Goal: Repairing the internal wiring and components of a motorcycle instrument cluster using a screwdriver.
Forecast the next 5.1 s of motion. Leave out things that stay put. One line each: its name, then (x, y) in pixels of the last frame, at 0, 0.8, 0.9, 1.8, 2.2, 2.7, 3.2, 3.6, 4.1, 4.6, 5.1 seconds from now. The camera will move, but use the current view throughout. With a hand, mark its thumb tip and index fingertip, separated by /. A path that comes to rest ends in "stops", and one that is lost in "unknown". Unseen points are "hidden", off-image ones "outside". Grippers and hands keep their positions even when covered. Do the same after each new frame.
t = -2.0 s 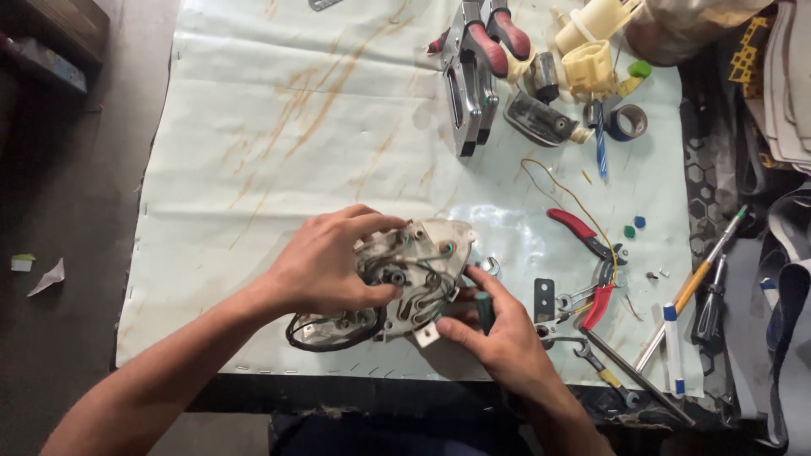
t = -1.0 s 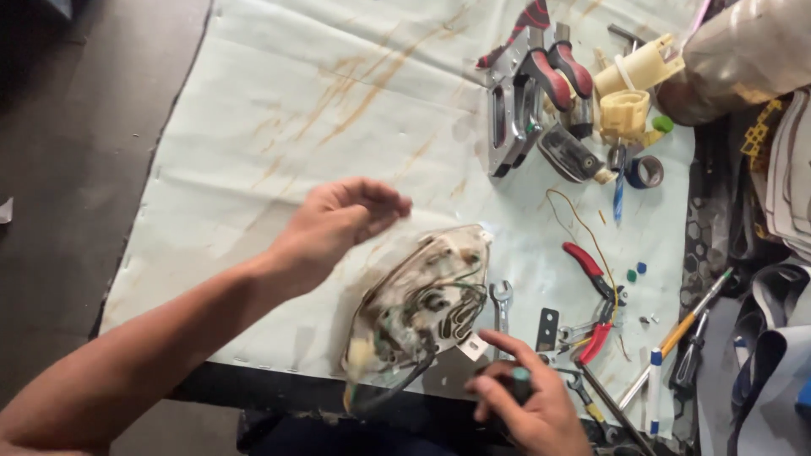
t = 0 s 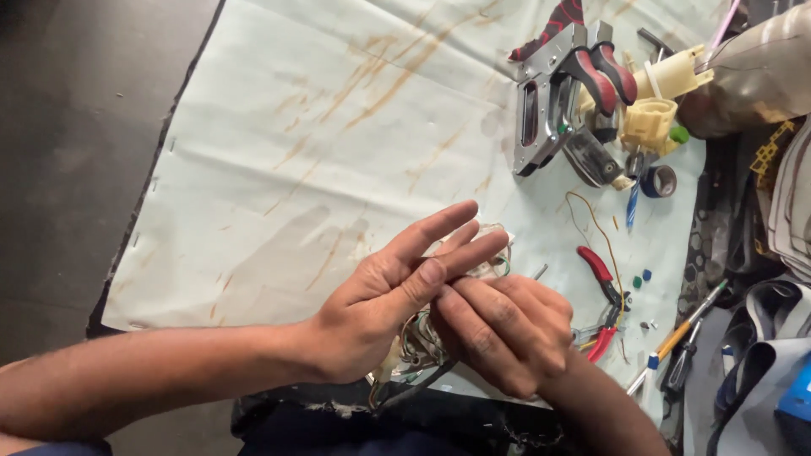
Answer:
white motorcycle instrument cluster: (418, 336) (431, 316) (427, 314) (413, 303) (412, 304) (420, 299) (431, 294) (431, 294) (430, 288) (423, 295) (415, 292)
green-handled screwdriver: (526, 284) (565, 299) (562, 295) (466, 307) (469, 307) (457, 351) (502, 373) (540, 325) (506, 282) (453, 315) (457, 298)
left hand: (437, 267)/(474, 207) (454, 275)/(461, 234) (455, 273)/(462, 234) (446, 263)/(451, 228) (446, 266)/(449, 231) (450, 273)/(450, 238) (441, 292)/(453, 231) (415, 319)/(448, 224) (410, 307)/(446, 221) (404, 309)/(446, 238) (431, 321)/(459, 261)
right hand: (434, 305)/(444, 286) (465, 327)/(462, 317) (465, 330)/(462, 318) (452, 308)/(451, 299) (457, 312)/(454, 303) (463, 339)/(442, 288) (485, 341)/(469, 300) (739, 348)/(656, 368) (577, 274)/(549, 304) (489, 380)/(471, 354) (471, 340)/(493, 288)

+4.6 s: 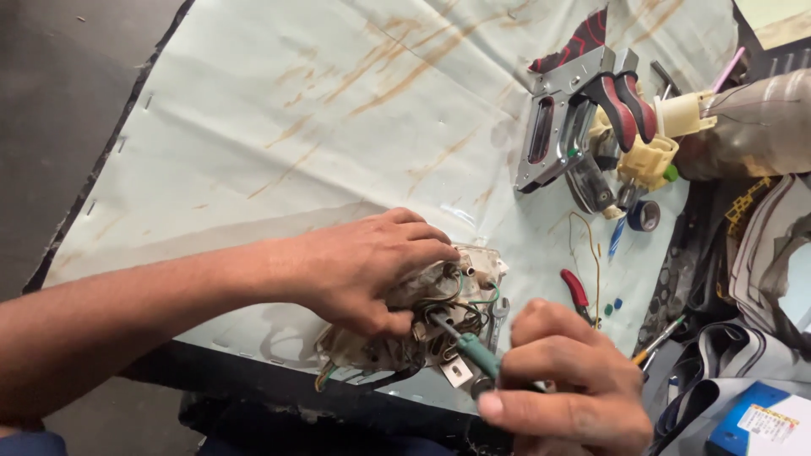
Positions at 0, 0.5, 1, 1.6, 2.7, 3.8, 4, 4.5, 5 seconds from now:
white motorcycle instrument cluster: (421, 312) (420, 310) (430, 301) (437, 304) (457, 303) (449, 300) (449, 300) (449, 302) (431, 302)
green-handled screwdriver: (473, 348) (473, 328) (488, 331) (511, 332) (521, 329) (519, 337) (518, 339) (510, 336) (486, 331)
left hand: (401, 324)/(452, 256) (436, 345)/(471, 285) (442, 329)/(463, 310) (443, 327)/(473, 297) (447, 326)/(481, 298) (433, 325)/(471, 301) (440, 322)/(473, 304) (423, 299)/(483, 276) (415, 345)/(466, 235)
right hand: (507, 425)/(488, 393) (481, 373)/(515, 326) (493, 378)/(529, 322) (497, 412)/(554, 335) (562, 398)/(534, 386) (533, 429)/(524, 350) (520, 418)/(533, 353) (513, 426)/(524, 380) (540, 406)/(505, 334)

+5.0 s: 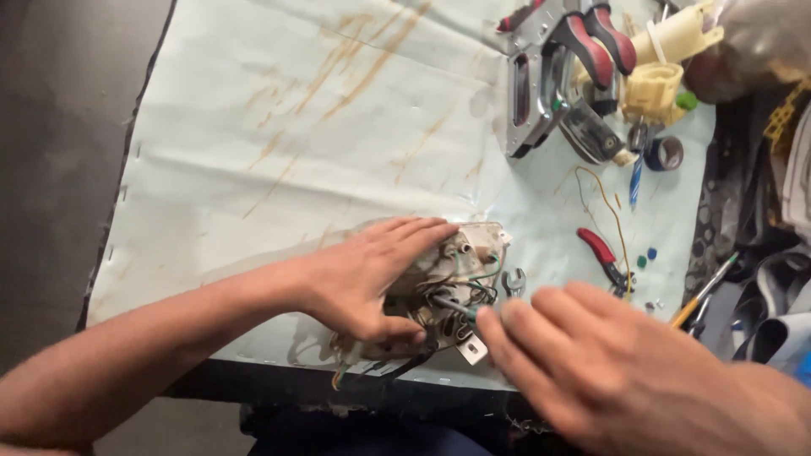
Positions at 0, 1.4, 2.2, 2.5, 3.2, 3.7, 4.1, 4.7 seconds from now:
white motorcycle instrument cluster: (426, 294) (416, 264) (431, 283) (432, 288) (419, 292) (419, 300) (418, 297) (423, 294)
green-handled screwdriver: (476, 315) (471, 296) (552, 342) (538, 333) (521, 331) (515, 336) (524, 341) (496, 325)
left hand: (416, 338)/(451, 220) (411, 315)/(444, 199) (409, 311)/(453, 209) (400, 299)/(456, 228) (393, 299)/(451, 233) stops
right hand: (542, 382)/(495, 315) (502, 349)/(453, 289) (616, 398)/(572, 339) (597, 376)/(551, 330) (581, 371)/(523, 335) (567, 371)/(515, 346) (582, 406)/(535, 359) (526, 385)/(483, 325)

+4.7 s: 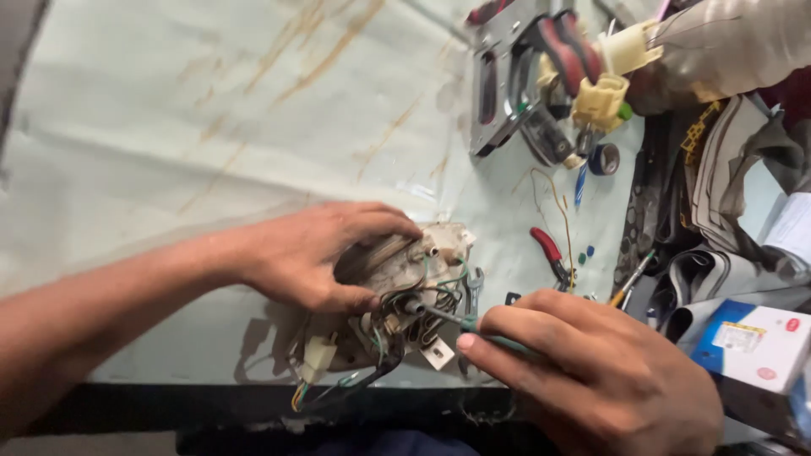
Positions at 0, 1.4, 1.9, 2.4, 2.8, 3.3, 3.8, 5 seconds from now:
white motorcycle instrument cluster: (390, 294) (365, 312) (363, 310) (349, 318) (358, 317) (361, 313) (352, 265) (363, 268)
green-handled screwdriver: (479, 331) (482, 378) (471, 373) (471, 373) (459, 384) (448, 366) (504, 339) (451, 298)
left hand: (363, 306)/(414, 230) (406, 344)/(415, 216) (405, 346)/(411, 216) (382, 361)/(392, 229) (376, 369)/(395, 201) (385, 362)/(394, 193) (366, 251)/(394, 181) (335, 249)/(372, 174)
right hand: (508, 388)/(470, 334) (497, 397)/(513, 361) (485, 379)/(497, 350) (492, 404)/(473, 352) (480, 410)/(450, 360) (472, 399)/(450, 351) (508, 349)/(506, 314) (453, 310)/(473, 297)

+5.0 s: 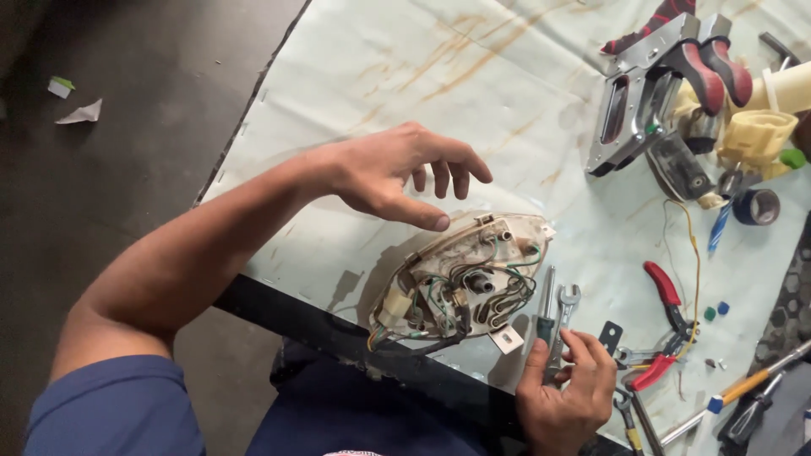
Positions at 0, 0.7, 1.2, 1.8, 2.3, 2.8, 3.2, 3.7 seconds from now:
white motorcycle instrument cluster: (461, 279) (461, 279) (461, 279) (461, 279) (461, 279) (473, 266) stops
green-handled screwdriver: (544, 329) (531, 317) (531, 317) (537, 325) (644, 378) (598, 340) (591, 328) (542, 300)
left hand: (437, 225)/(483, 178) (466, 201)/(465, 165) (464, 203)/(461, 171) (463, 204)/(458, 170) (462, 212)/(458, 179) (470, 221)/(440, 193) (471, 220)/(441, 189) (470, 213)/(438, 190)
right hand: (542, 339)/(567, 330) (506, 362)/(527, 372) (539, 364)/(557, 361) (531, 336)/(557, 323) (730, 404)/(725, 372) (719, 383)/(631, 377) (708, 356)/(626, 355) (609, 309)/(589, 330)

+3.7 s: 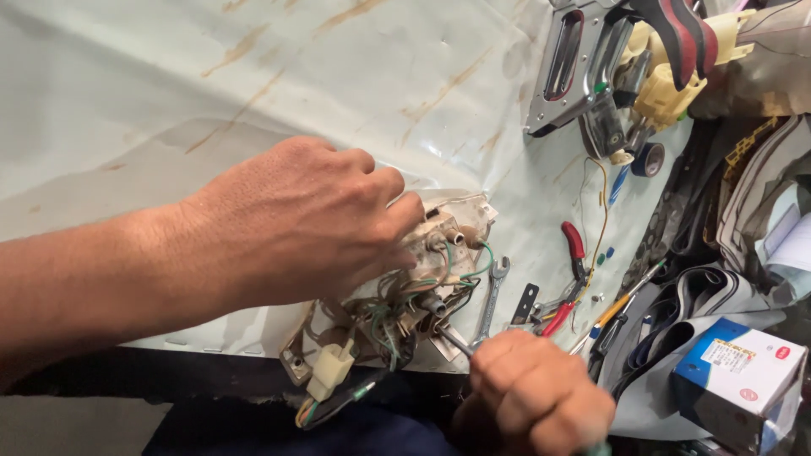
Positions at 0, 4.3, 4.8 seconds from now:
white motorcycle instrument cluster: (398, 286) (418, 271) (417, 277)
green-handled screwdriver: (501, 376) (509, 350) (520, 390)
left hand: (410, 262)/(359, 220) (408, 246)/(337, 247) (395, 246)/(340, 249)
right hand: (601, 440)/(558, 424) (515, 372)/(550, 393) (577, 421)/(586, 402)

